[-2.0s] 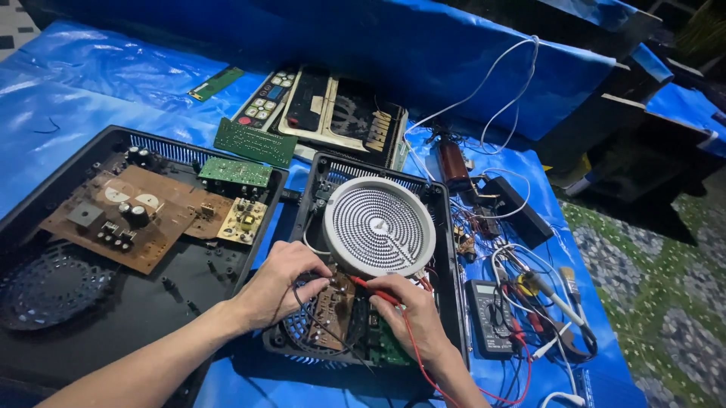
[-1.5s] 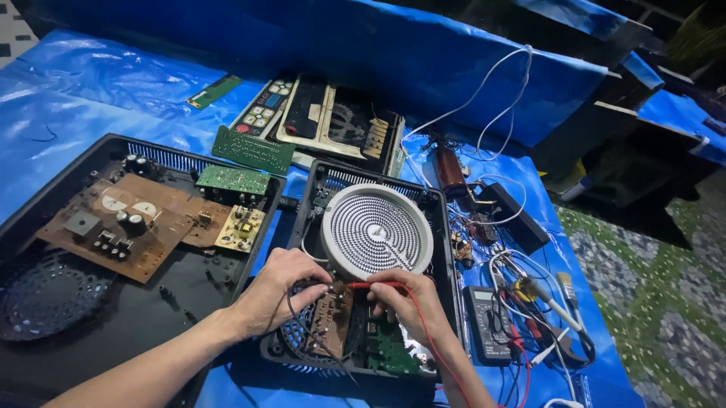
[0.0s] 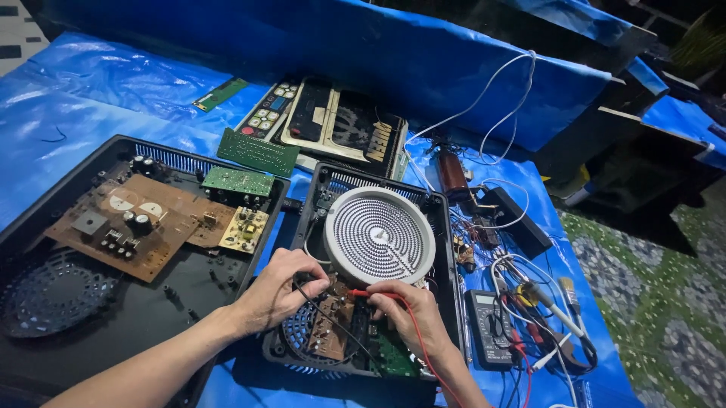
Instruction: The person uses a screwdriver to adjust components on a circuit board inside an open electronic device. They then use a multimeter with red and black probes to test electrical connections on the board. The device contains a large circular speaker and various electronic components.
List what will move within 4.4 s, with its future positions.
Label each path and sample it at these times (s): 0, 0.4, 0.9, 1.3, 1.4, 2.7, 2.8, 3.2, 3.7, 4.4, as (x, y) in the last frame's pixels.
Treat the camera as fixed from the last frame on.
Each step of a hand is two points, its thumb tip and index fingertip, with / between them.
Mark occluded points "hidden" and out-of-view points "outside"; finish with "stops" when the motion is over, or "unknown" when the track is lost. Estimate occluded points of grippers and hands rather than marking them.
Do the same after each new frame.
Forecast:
left hand: (326, 286)/(323, 288) (328, 290)/(326, 290) (328, 289)/(327, 289) (329, 294)/(324, 295) (330, 295)/(325, 296) (330, 299)/(325, 298) stops

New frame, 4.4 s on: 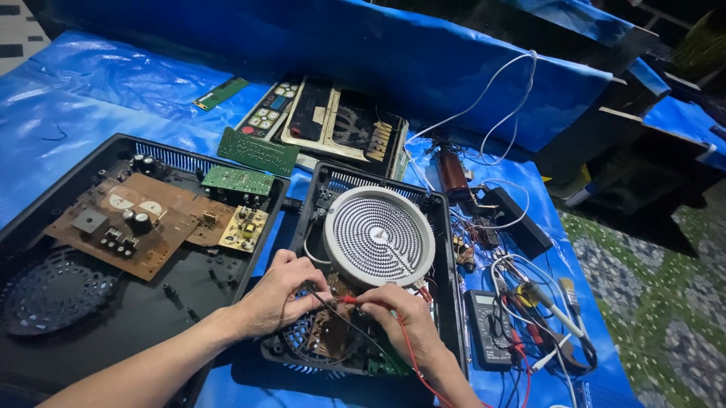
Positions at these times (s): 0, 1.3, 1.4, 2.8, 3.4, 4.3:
left hand: (332, 300)/(325, 298) (325, 284)/(317, 286) (323, 282)/(316, 283) (321, 293)/(320, 292) (322, 292)/(316, 289) (325, 297)/(320, 295)

